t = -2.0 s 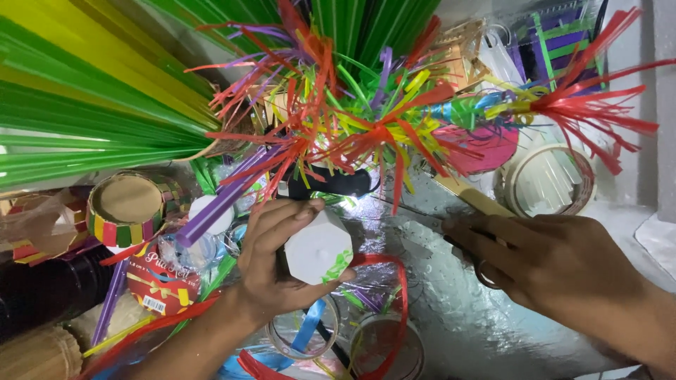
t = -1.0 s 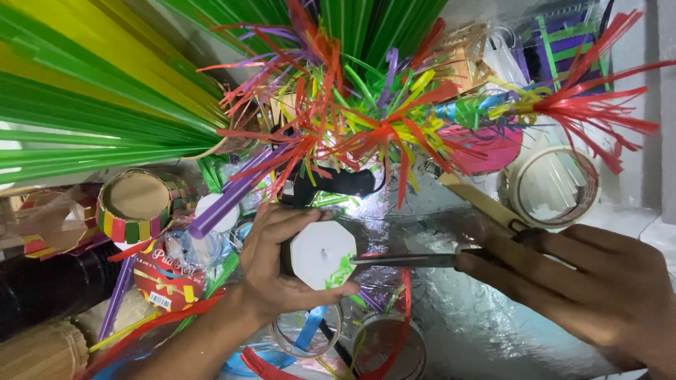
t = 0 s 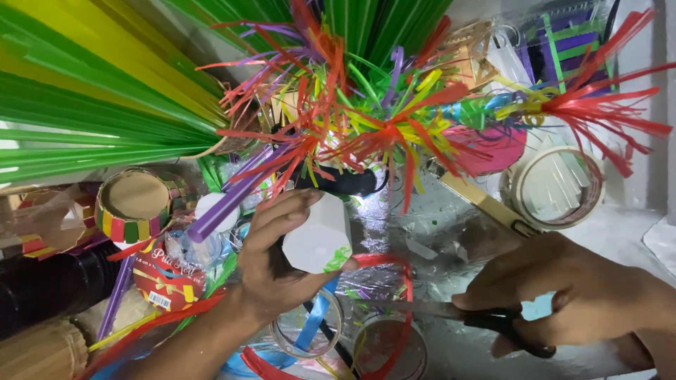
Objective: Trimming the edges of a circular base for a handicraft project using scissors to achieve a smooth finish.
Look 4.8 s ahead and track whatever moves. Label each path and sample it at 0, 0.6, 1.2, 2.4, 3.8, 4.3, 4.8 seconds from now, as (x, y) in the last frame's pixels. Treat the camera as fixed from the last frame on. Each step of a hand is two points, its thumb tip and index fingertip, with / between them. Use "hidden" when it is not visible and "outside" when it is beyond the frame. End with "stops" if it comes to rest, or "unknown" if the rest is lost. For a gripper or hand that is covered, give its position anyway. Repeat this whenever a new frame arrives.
black-handled scissors: (459, 312) (458, 302) (463, 302) (437, 282) (479, 234) stops
right hand: (494, 349)/(456, 302) (520, 347)/(444, 297) (528, 348)/(450, 299) (467, 307)/(440, 281) (515, 275)/(478, 235) (517, 265)/(477, 232) (520, 269)/(483, 229)

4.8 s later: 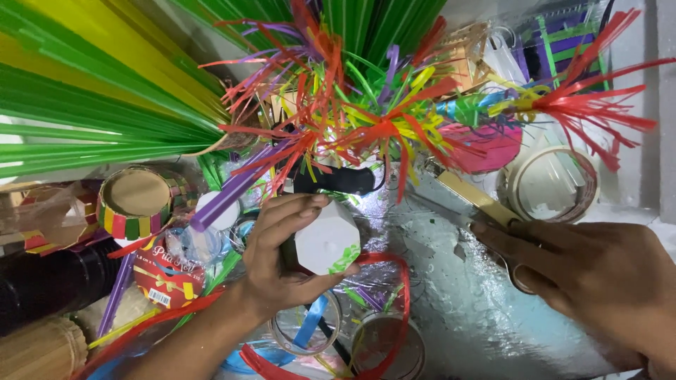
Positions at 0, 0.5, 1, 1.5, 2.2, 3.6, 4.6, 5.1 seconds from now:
black-handled scissors: (477, 228) (469, 235) (469, 235) (474, 235) (468, 234) (464, 308) (470, 302) (473, 302)
left hand: (359, 268)/(310, 217) (357, 268)/(311, 216) (356, 269)/(311, 217) (357, 267)/(314, 217) (358, 267)/(314, 217) (344, 268)/(313, 209) (350, 270)/(312, 217) (350, 271)/(315, 220)
right hand: (517, 266)/(480, 227) (505, 267)/(467, 237) (502, 268)/(465, 235) (510, 269)/(476, 240) (506, 266)/(469, 236) (500, 359)/(455, 299) (536, 359)/(451, 298) (538, 355)/(454, 289)

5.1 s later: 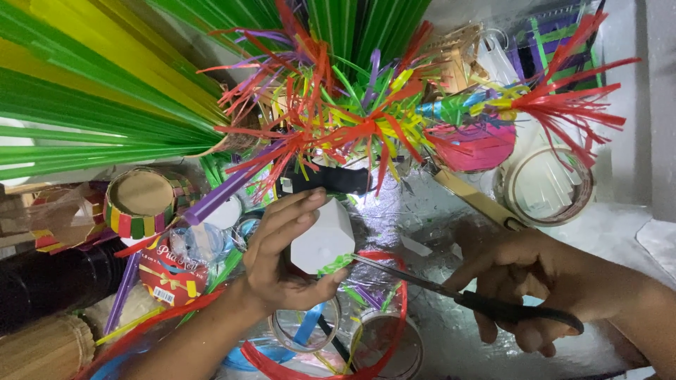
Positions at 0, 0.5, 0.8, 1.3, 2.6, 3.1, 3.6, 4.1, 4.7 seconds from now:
black-handled scissors: (465, 299) (469, 307) (472, 310) (472, 311) (468, 290) (437, 277) stops
left hand: (344, 269)/(309, 219) (348, 273)/(315, 225) (347, 276)/(316, 228) (348, 275)/(318, 227) (352, 284)/(317, 218) (356, 279)/(313, 219) (358, 276)/(312, 221) (360, 278)/(313, 221) (360, 273)/(317, 221)
right hand: (525, 350)/(448, 287) (532, 354)/(449, 297) (545, 352)/(451, 301) (535, 361)/(456, 303) (476, 310)/(474, 273) (472, 295)/(444, 275) (466, 290)/(439, 275) (461, 288)/(439, 273) (467, 292)/(443, 271)

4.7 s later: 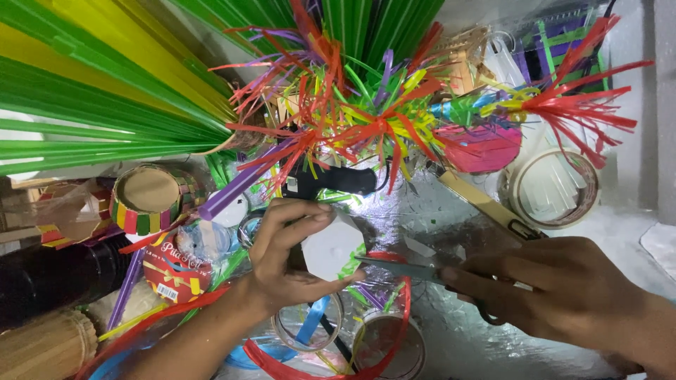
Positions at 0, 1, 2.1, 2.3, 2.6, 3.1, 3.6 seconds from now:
white octagonal base with green bits: (334, 247) (354, 263) (349, 204) (352, 200) stops
black-handled scissors: (440, 277) (464, 266) (456, 255) (444, 247) (440, 239) stops
left hand: (365, 272)/(323, 220) (339, 295)/(366, 219) (362, 229)/(309, 168) (354, 222)/(331, 176) (352, 219)/(336, 173) stops
right hand: (472, 293)/(449, 272) (488, 284)/(477, 264) (487, 273)/(464, 255) (474, 266)/(457, 249) (475, 257)/(452, 237) (476, 258)/(449, 239) (478, 263)/(449, 244)

